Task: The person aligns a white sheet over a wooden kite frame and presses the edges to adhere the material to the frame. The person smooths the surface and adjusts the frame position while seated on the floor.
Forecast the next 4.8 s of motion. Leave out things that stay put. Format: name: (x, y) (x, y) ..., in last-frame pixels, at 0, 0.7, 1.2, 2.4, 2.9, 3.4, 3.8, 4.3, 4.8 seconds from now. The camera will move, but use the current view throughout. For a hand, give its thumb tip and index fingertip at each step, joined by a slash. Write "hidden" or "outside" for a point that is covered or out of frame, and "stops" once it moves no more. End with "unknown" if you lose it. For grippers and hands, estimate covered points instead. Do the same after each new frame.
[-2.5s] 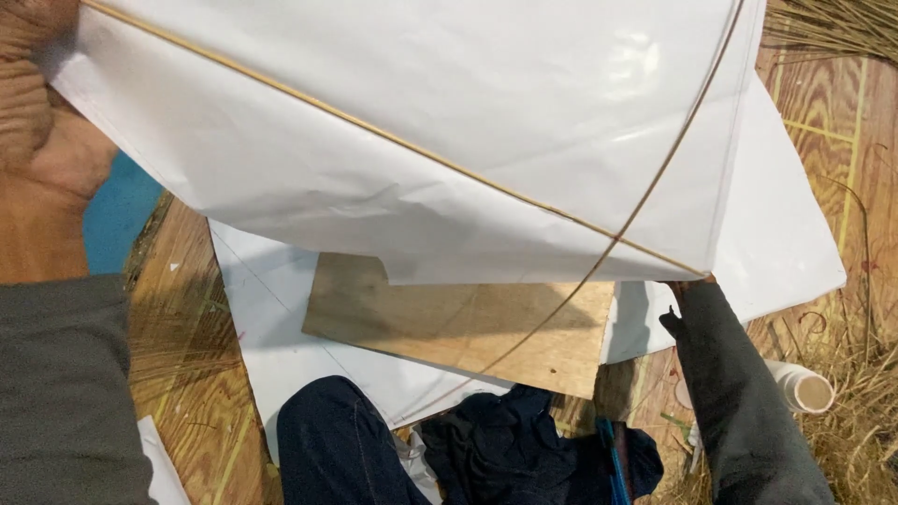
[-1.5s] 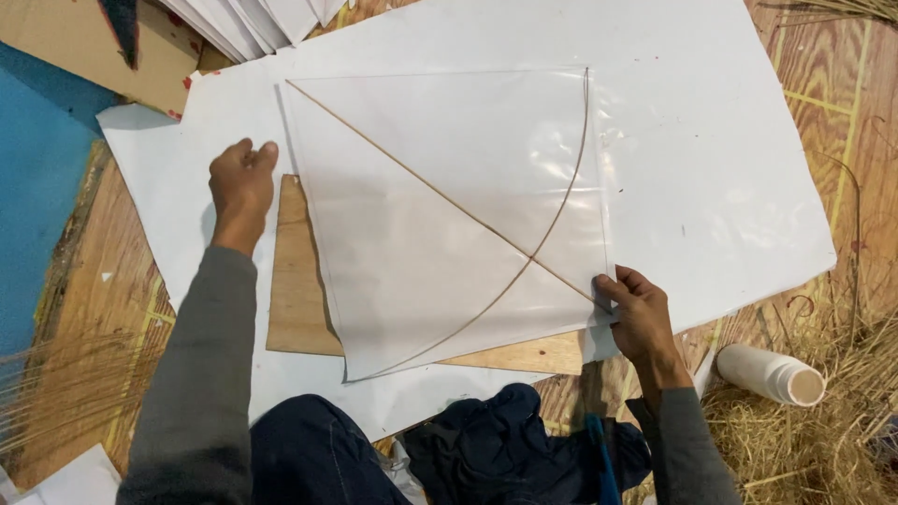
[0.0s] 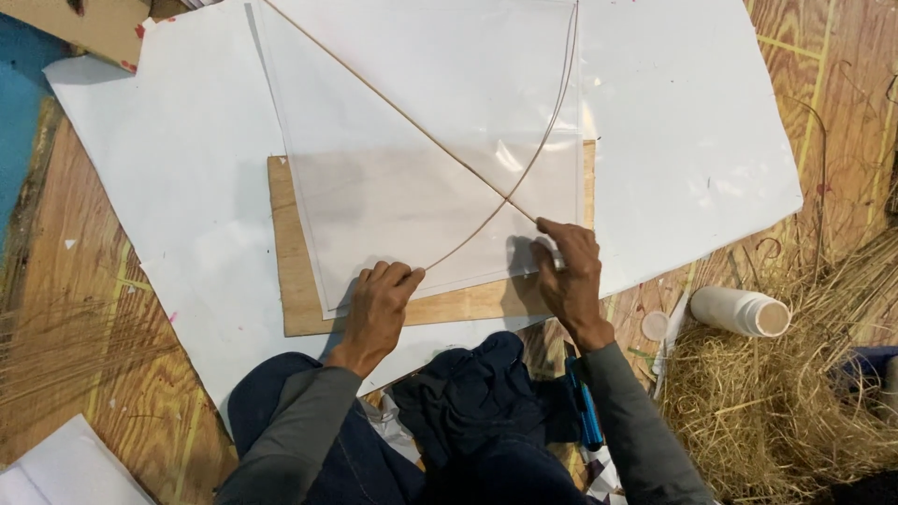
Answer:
left hand: (399, 292)/(423, 278) (435, 301)/(420, 270) (421, 288)/(418, 271) (412, 289)/(419, 271) (523, 325)/(513, 267) (521, 324)/(511, 266) (509, 325)/(493, 263) (493, 322)/(478, 264) (491, 321)/(477, 263)
right hand: (538, 247)/(538, 223) (492, 279)/(481, 260) (513, 264)/(507, 248) (516, 259)/(517, 240) (519, 257)/(550, 224) (558, 252)/(603, 234) (566, 249)/(605, 233) (555, 248)/(600, 233) (558, 247)/(626, 233)

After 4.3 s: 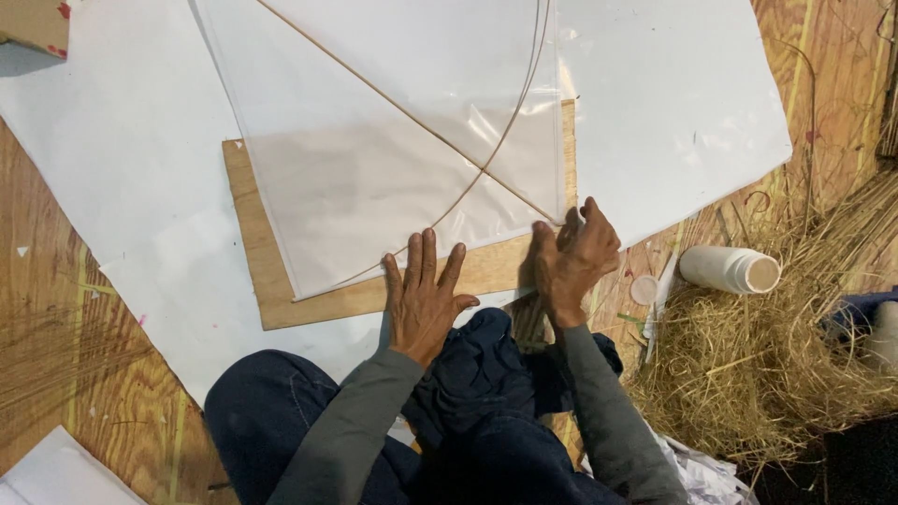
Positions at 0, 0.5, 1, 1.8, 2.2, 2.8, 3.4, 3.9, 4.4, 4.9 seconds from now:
left hand: (481, 302)/(461, 244) (479, 301)/(460, 244) (441, 295)/(399, 249) (384, 274)/(385, 268) (389, 272)/(385, 267) (390, 299)/(366, 273) (396, 303)/(381, 264) (395, 300)/(372, 266) (395, 298)/(356, 270) (395, 297)/(356, 269)
right hand: (540, 221)/(586, 202) (543, 220)/(612, 200) (549, 218)/(609, 198) (540, 222)/(557, 195) (401, 300)/(379, 270) (393, 310)/(379, 271) (417, 306)/(415, 255) (513, 264)/(536, 207) (365, 243)/(370, 192) (490, 182)/(500, 130)

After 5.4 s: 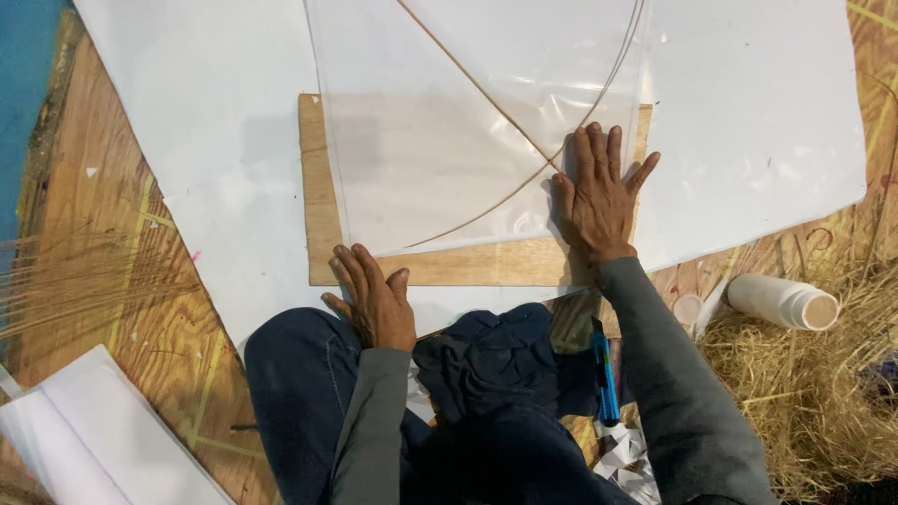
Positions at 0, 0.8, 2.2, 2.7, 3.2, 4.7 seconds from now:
white kite with bamboo frame: (477, 91) (475, 91) (485, 95) (487, 99) (461, 93) (478, 119)
left hand: (404, 271)/(358, 247) (362, 250)/(310, 244) (480, 253)/(476, 226) (354, 242)/(314, 223) (395, 265)/(345, 239) (482, 278)/(476, 278)
right hand: (553, 176)/(577, 129) (432, 209)/(444, 163) (589, 233)/(580, 207) (606, 299)/(648, 273) (628, 253)/(664, 234) (611, 261)/(613, 233)

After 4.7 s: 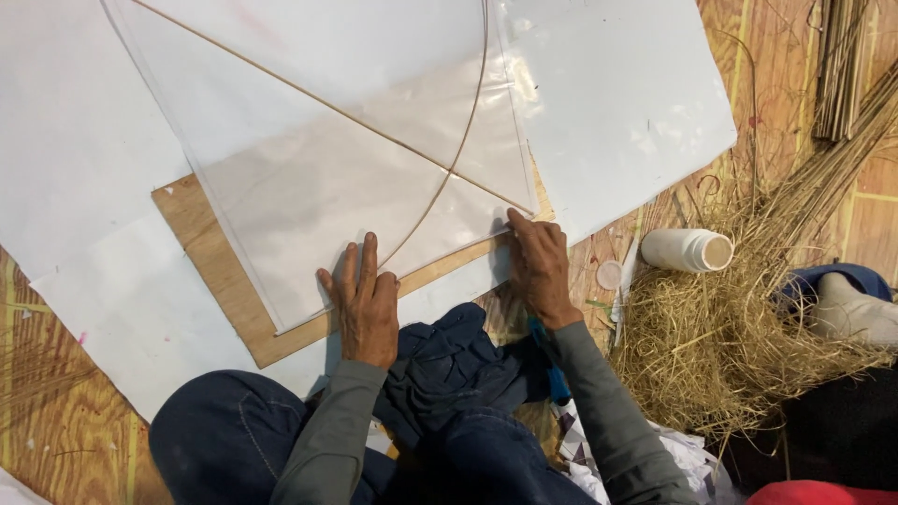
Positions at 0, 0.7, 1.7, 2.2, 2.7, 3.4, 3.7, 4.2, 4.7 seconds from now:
left hand: (397, 282)/(392, 284) (402, 294)/(399, 295) (394, 311)/(414, 288) (393, 316)/(417, 291) (397, 312)/(410, 293) (408, 304)/(412, 290) stops
right hand: (517, 239)/(510, 212) (540, 228)/(533, 208) (676, 266)/(702, 250) (682, 289)/(707, 276) (680, 287)/(714, 266) (607, 269)/(614, 239) (547, 260)/(548, 220) (544, 256)/(544, 222) (535, 260)/(529, 231)

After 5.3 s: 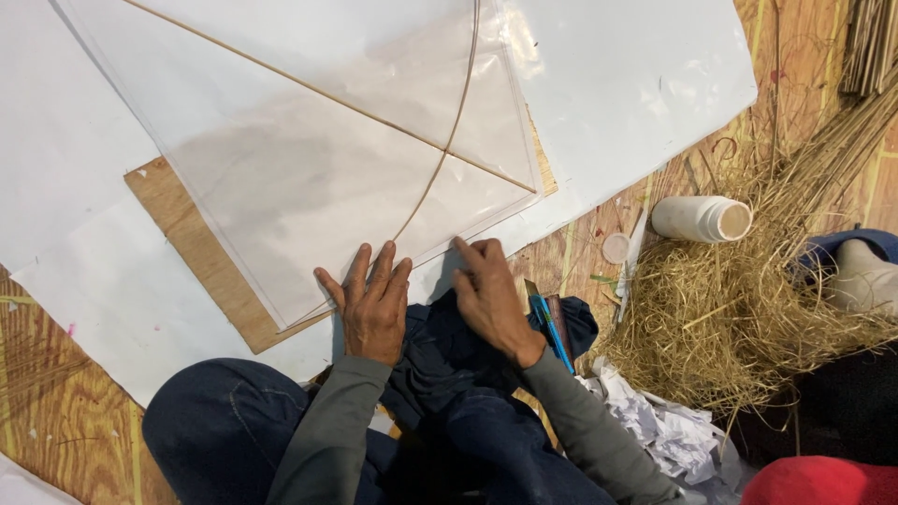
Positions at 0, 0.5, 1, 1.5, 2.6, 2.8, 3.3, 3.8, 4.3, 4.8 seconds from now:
right hand: (463, 272)/(459, 236) (475, 267)/(469, 232) (459, 277)/(451, 240) (518, 236)/(519, 205) (546, 229)/(540, 206) (538, 230)/(528, 207) (507, 258)/(492, 226) (467, 279)/(450, 243) (449, 287)/(425, 258) (551, 226)/(532, 203)

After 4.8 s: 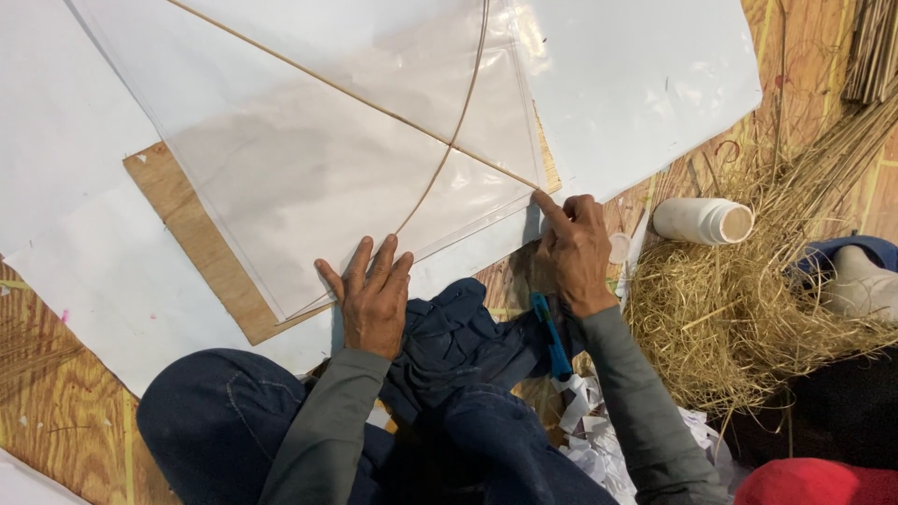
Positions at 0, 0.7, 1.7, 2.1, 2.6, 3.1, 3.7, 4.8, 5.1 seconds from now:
white kite with bamboo frame: (354, 101) (349, 98) (365, 101) (369, 98) (369, 102) (373, 101) (367, 104) stops
left hand: (406, 272)/(406, 255) (406, 272)/(408, 254) (355, 268)/(348, 276) (358, 268)/(350, 278) (355, 269)/(346, 278) (357, 269)/(346, 277) (347, 273)/(344, 274) stops
right hand: (556, 222)/(537, 199) (507, 250)/(497, 213) (405, 312)/(434, 245) (374, 337)/(388, 263) (372, 340)/(379, 267) (355, 354)/(375, 270) (446, 274)/(478, 228) (478, 256)/(494, 219) (401, 309)/(416, 260)

